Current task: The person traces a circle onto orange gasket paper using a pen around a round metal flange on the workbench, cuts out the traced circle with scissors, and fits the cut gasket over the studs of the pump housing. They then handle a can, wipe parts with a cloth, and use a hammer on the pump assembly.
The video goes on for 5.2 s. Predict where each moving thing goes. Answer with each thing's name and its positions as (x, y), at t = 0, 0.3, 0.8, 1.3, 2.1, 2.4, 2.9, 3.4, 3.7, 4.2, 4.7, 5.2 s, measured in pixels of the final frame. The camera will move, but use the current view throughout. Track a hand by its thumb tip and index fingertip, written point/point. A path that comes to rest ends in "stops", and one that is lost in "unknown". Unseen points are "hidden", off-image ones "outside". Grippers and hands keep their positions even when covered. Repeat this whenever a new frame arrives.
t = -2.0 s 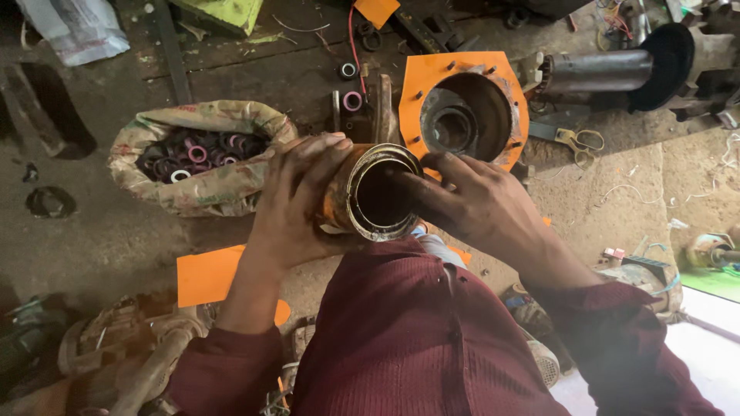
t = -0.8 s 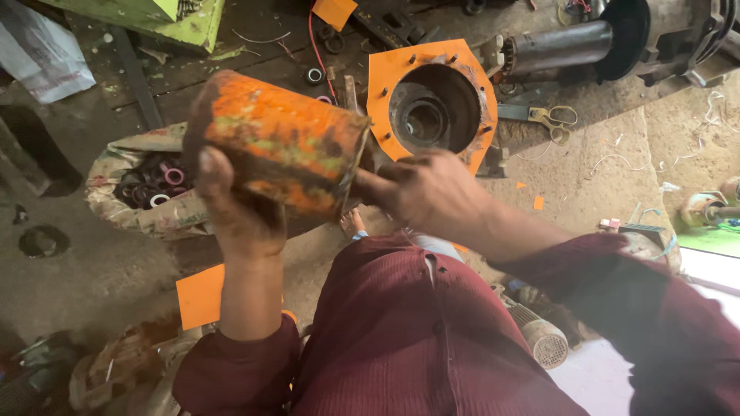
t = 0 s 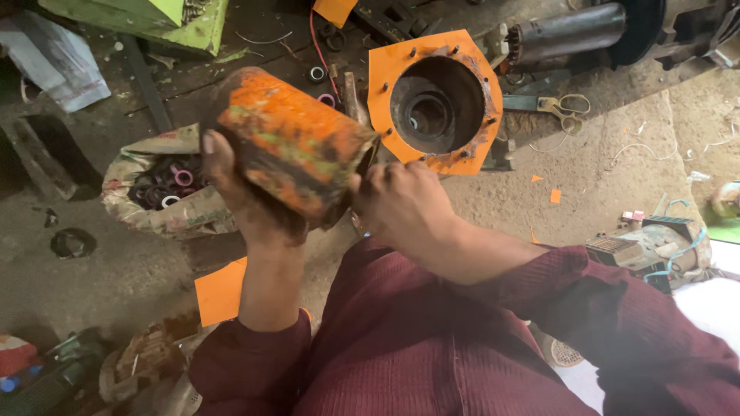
orange tin can: (289, 144) (286, 156) (261, 172) (263, 194) (262, 199) (266, 195) (276, 190) (296, 149) (301, 142) (316, 143) (306, 148) (279, 172)
left hand: (203, 142)/(245, 103) (204, 156)/(242, 114) (186, 186)/(216, 139) (191, 213)/(228, 168) (193, 211)/(226, 168) (195, 207)/(232, 166) (213, 213)/(241, 167) (228, 159)/(256, 123) (232, 148)/(257, 110) (257, 143)/(277, 111) (244, 140)/(266, 107) (220, 179)/(239, 140)
right hand: (371, 196)/(367, 180) (335, 231)/(328, 220) (403, 216)/(376, 165) (420, 108)/(417, 64) (434, 92)/(432, 49) (420, 110)/(401, 66) (431, 110)/(419, 74) (406, 166)/(388, 134) (399, 179)/(385, 132) (402, 174)/(400, 154) (352, 220)/(351, 218) (433, 121)/(418, 86)

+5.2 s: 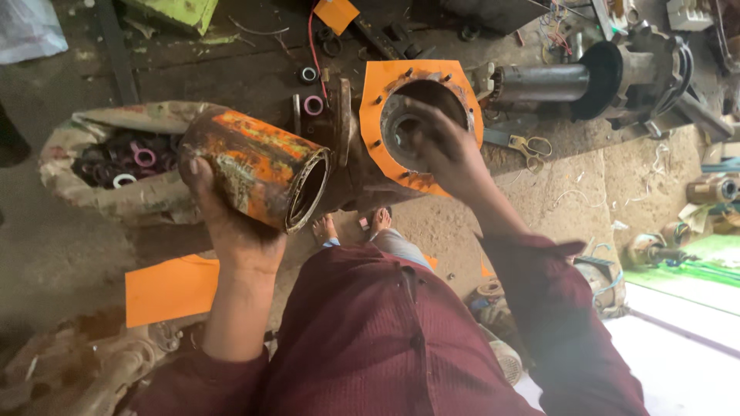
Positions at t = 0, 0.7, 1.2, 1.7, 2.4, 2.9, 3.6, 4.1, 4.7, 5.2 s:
orange tin can: (257, 166) (270, 209) (297, 191) (367, 182) (336, 170) (329, 172) (334, 178) (313, 168) (249, 195) (258, 194)
left hand: (193, 164)/(216, 128) (209, 227)/(229, 184) (232, 232)/(284, 166) (305, 231)/(354, 175) (278, 200)/(309, 144) (283, 191)/(302, 147) (304, 202)/(299, 160) (264, 178)/(281, 156) (194, 204)/(227, 173) (203, 202)/(232, 174)
right hand: (415, 141)/(405, 105) (409, 143)/(377, 118) (422, 198)/(405, 172) (437, 266)/(439, 147) (397, 272)/(382, 216) (354, 239)/(357, 218) (335, 251)/(325, 191) (351, 254)/(354, 207) (394, 142)/(387, 120) (400, 148)/(390, 131)

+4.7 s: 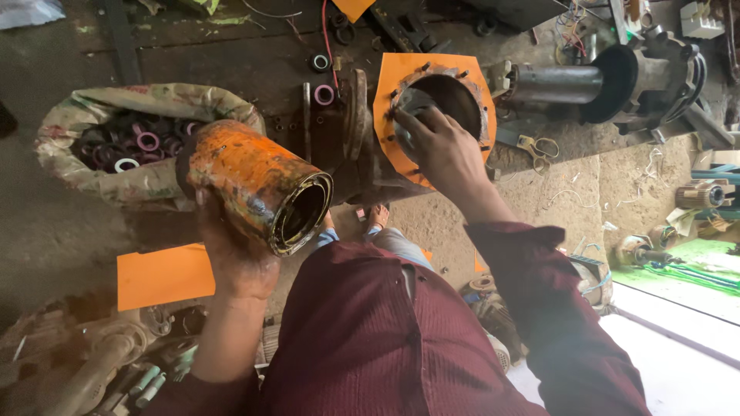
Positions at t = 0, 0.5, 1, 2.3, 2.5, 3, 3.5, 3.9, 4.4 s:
orange tin can: (254, 185) (262, 184) (274, 187) (288, 186) (285, 189) (293, 193) (285, 191) (288, 192) (286, 198)
left hand: (199, 193)/(231, 161) (208, 190)/(236, 162) (224, 193)/(252, 165) (237, 185)/(267, 160) (234, 189)/(264, 161) (239, 191)/(274, 166) (233, 188)/(267, 164) (238, 189)/(273, 167) (234, 194)/(269, 171)
right hand: (402, 137)/(397, 114) (408, 143)/(399, 125) (413, 143)/(407, 110) (408, 176)/(400, 149) (409, 173)/(400, 152) (410, 164)/(400, 141) (394, 190)/(398, 155) (377, 199)/(396, 152) (399, 203)/(416, 154)

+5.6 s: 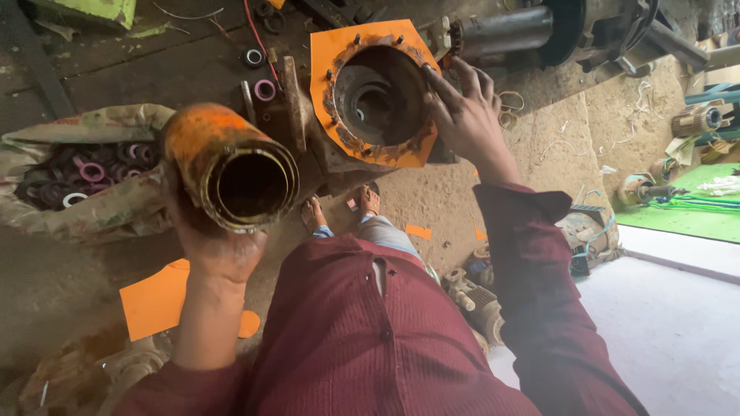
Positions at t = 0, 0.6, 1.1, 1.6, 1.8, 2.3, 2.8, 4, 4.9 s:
orange tin can: (231, 165) (180, 33) (168, 71) stops
left hand: (161, 167)/(215, 136) (111, 43)/(169, 3) (181, 168)/(208, 143) (158, 268)/(181, 249) (152, 243)/(178, 225) (187, 179)/(216, 163) (260, 156)/(275, 137) outside outside
right hand: (432, 96)/(432, 67) (429, 127)/(437, 96) (298, 149)/(286, 79) (206, 160)/(178, 105) (236, 168)/(210, 112) (600, 133)/(559, 106) (657, 103)/(613, 77) outside (634, 46)/(651, 1)

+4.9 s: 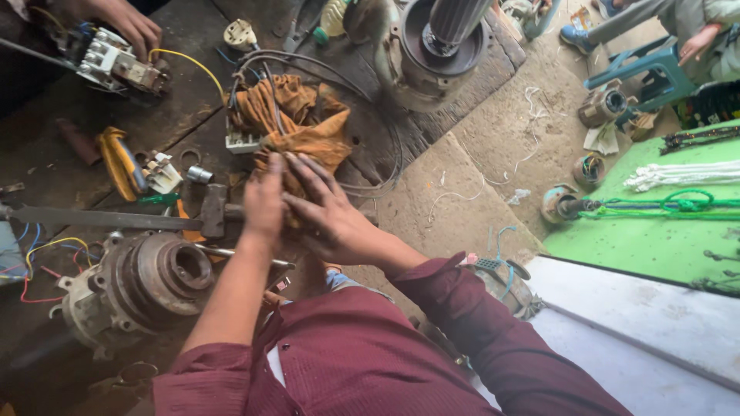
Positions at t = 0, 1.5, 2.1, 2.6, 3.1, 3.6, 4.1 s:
orange-brown cloth rag: (291, 133) (294, 150) (289, 144) (310, 143) (301, 118) stops
metal rotor shaft assembly with flange: (139, 289) (139, 289) (139, 289) (139, 289) (139, 289) (125, 302) (164, 298)
left hand: (271, 149)/(284, 145) (248, 175)/(272, 165) (260, 184)/(271, 164) (281, 170)/(319, 162) (147, 336)/(166, 316) (62, 310)/(105, 287) (84, 290)/(119, 272)
right hand: (301, 231)/(282, 192) (292, 230)/(279, 188) (286, 227)/(283, 203) (332, 215)/(314, 179) (323, 146)/(309, 116) (153, 263)/(134, 241) (202, 305)/(167, 273)

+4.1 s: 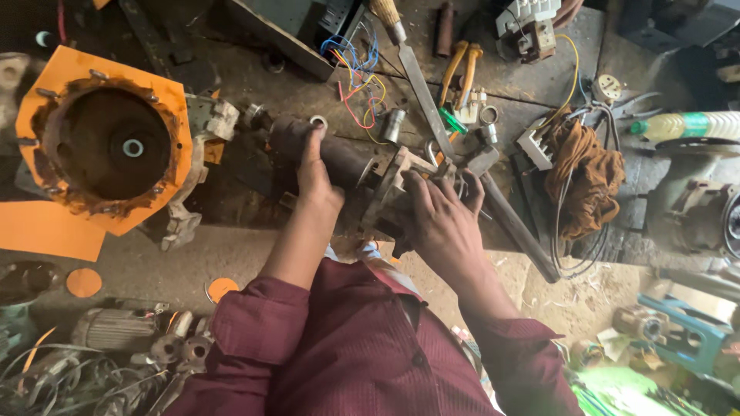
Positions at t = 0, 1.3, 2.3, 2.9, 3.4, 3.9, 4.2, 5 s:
metal rotor shaft assembly with flange: (370, 179) (457, 184) (452, 176) (284, 211) (28, 164) (12, 129) outside outside
left hand: (319, 115)/(325, 120) (444, 228)/(467, 137) (388, 195)/(373, 204) (230, 238)/(209, 243) (114, 199)/(99, 208) (143, 189)/(134, 194) (140, 193)/(134, 193) (78, 179)/(89, 195)
right hand: (401, 214)/(411, 173) (450, 173)/(445, 146) (456, 131)/(458, 108) (433, 143)/(439, 122) (301, 135)/(316, 112) (276, 142)/(291, 118) (260, 136)/(275, 110) (327, 197)/(330, 183)

